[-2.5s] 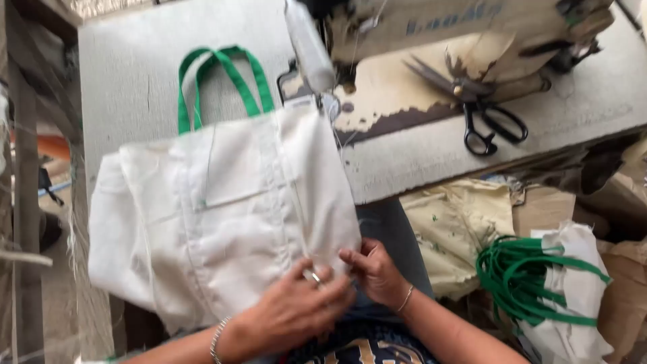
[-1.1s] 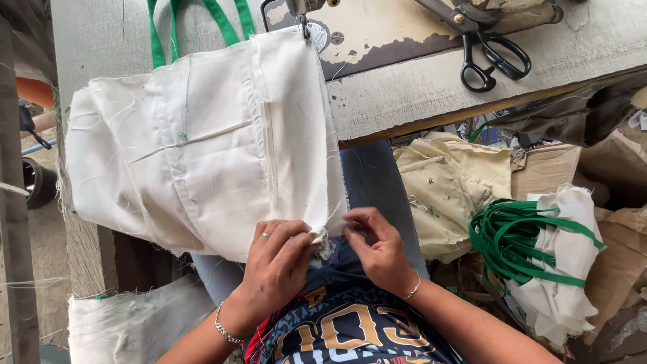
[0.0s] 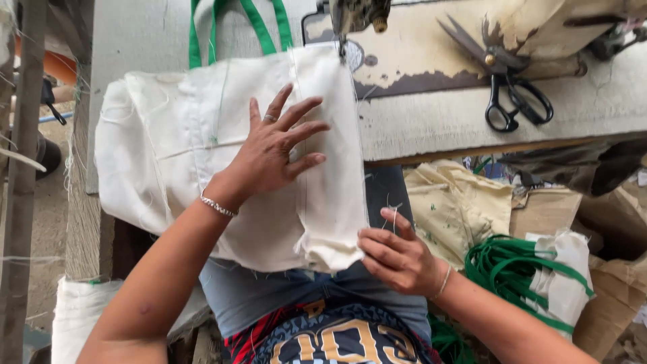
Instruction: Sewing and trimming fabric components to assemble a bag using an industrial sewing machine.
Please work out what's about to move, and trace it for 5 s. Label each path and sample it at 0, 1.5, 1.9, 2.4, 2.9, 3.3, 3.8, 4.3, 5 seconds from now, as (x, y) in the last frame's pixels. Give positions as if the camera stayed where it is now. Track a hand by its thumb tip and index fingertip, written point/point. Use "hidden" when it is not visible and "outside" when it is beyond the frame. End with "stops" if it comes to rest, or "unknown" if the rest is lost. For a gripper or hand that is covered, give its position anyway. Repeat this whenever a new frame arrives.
white fabric bag with green handles: (233, 160) (219, 26) (224, 34) (230, 31) (234, 32) (234, 30) (237, 24) (233, 31) (224, 31)
left hand: (328, 157)/(328, 129) (332, 136)/(328, 112) (331, 116)/(325, 116) (329, 120)/(326, 115) (346, 124)/(342, 126) (337, 108)/(333, 112) (337, 104)/(328, 107) (347, 120)/(349, 120) (336, 129)/(339, 127)
right hand: (363, 262)/(362, 261) (340, 111)/(341, 112) (354, 142)/(350, 125) (354, 143)/(351, 127) (355, 143)/(354, 129) (348, 146)/(351, 115) (340, 209)/(377, 203) (352, 159)/(360, 129) (331, 169)/(346, 128)

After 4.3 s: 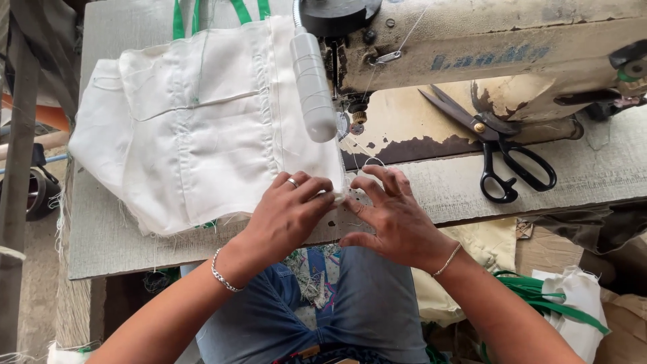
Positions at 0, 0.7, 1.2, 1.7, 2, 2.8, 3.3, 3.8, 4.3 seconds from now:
white fabric bag with green handles: (210, 121) (201, 121) (204, 118) (205, 121) (200, 118) (205, 122) (203, 125) (199, 117) (193, 71)
left hand: (332, 203)/(334, 202) (321, 210)/(325, 206) (321, 203)/(322, 202) (332, 209)/(336, 200) (315, 204)/(321, 197) (323, 211)/(330, 206) (326, 213)/(337, 205) (320, 206)/(336, 194) (316, 146)/(327, 146)
right hand: (339, 241)/(347, 202) (317, 254)/(332, 207) (332, 239)/(339, 197) (332, 251)/(337, 203) (333, 244)/(339, 201) (338, 242)/(340, 200) (336, 246)/(339, 205) (333, 238)/(336, 191) (329, 175)/(342, 152)

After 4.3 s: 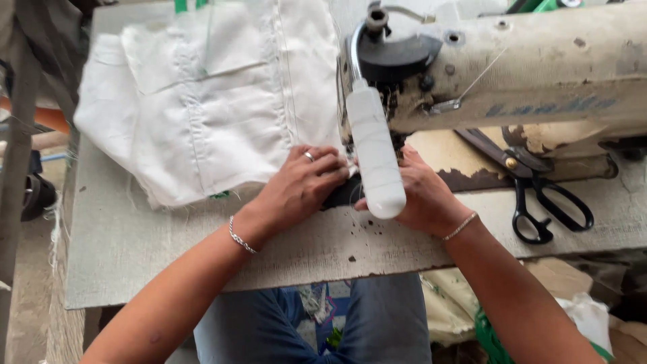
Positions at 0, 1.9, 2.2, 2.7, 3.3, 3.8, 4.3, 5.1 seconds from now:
white fabric bag with green handles: (214, 93) (196, 86) (199, 87) (248, 271) (248, 261) (239, 268) (254, 263) (254, 263)
left hand: (341, 177)/(352, 176) (338, 166)/(335, 171) (223, 117)/(229, 98) (234, 266)/(218, 226) (148, 233)/(156, 220) (291, 190)/(281, 166) (320, 160)/(323, 149) (328, 157)/(325, 149)

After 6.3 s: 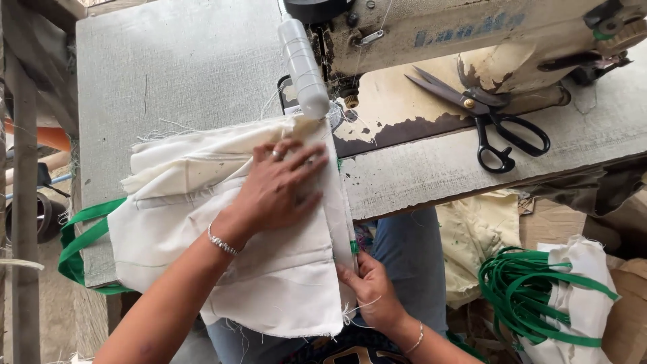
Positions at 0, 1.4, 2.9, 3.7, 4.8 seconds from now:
white fabric bag with green handles: (241, 222) (220, 184) (225, 202) (225, 174) (214, 100)
left hand: (325, 194)/(332, 158) (318, 226)/(323, 203) (336, 282)/(336, 280) (312, 215)/(329, 197) (312, 165)/(315, 142)
right hand: (337, 266)/(332, 250) (347, 242)/(341, 246) (362, 284)/(359, 279) (350, 246)/(345, 247) (334, 157)/(334, 159)

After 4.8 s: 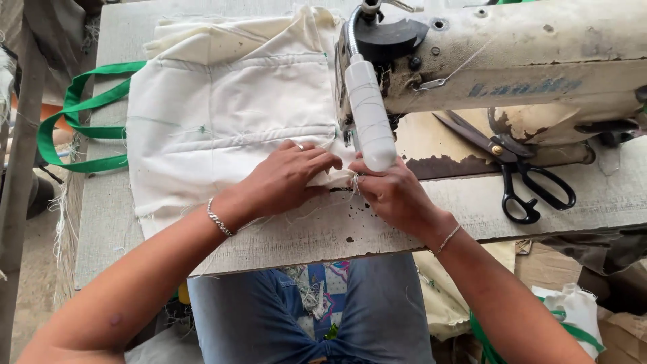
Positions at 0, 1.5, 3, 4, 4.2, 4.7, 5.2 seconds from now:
white fabric bag with green handles: (238, 113) (229, 109) (225, 108) (216, 164) (236, 235) (242, 233) (235, 224)
left hand: (328, 190)/(335, 168) (340, 173)/(343, 175) (338, 147)/(336, 151) (222, 201)/(202, 167) (237, 251)/(213, 243) (165, 232)/(152, 228) (143, 215)/(143, 204)

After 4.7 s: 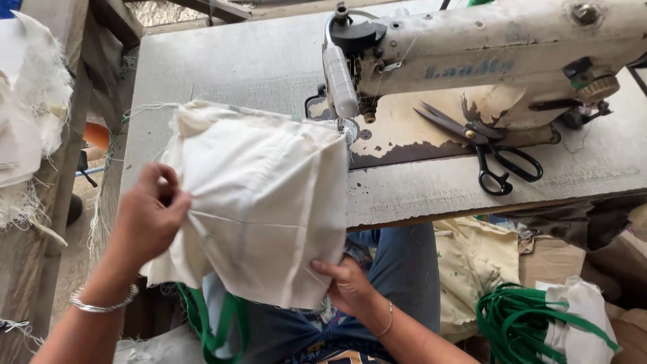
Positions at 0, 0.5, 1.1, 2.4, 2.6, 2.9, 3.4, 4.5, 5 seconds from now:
white fabric bag with green handles: (253, 202) (247, 193) (251, 214) (258, 211) (257, 212) (256, 222) (253, 230) (263, 172) (254, 118)
left hand: (191, 196)/(181, 191) (175, 177)/(176, 168) (324, 141)/(316, 143) (347, 303)/(345, 280) (338, 306)/(344, 300) (336, 314)/(336, 313) (337, 304)/(341, 282) (305, 182)/(322, 165) (301, 122)/(317, 107)
right hand: (312, 263)/(305, 247) (278, 267)/(273, 254) (322, 267)/(316, 264) (341, 293)/(334, 297) (344, 302)/(342, 312) (342, 329)/(349, 321) (350, 326)/(343, 319) (354, 247)/(351, 250) (351, 180)/(346, 180)

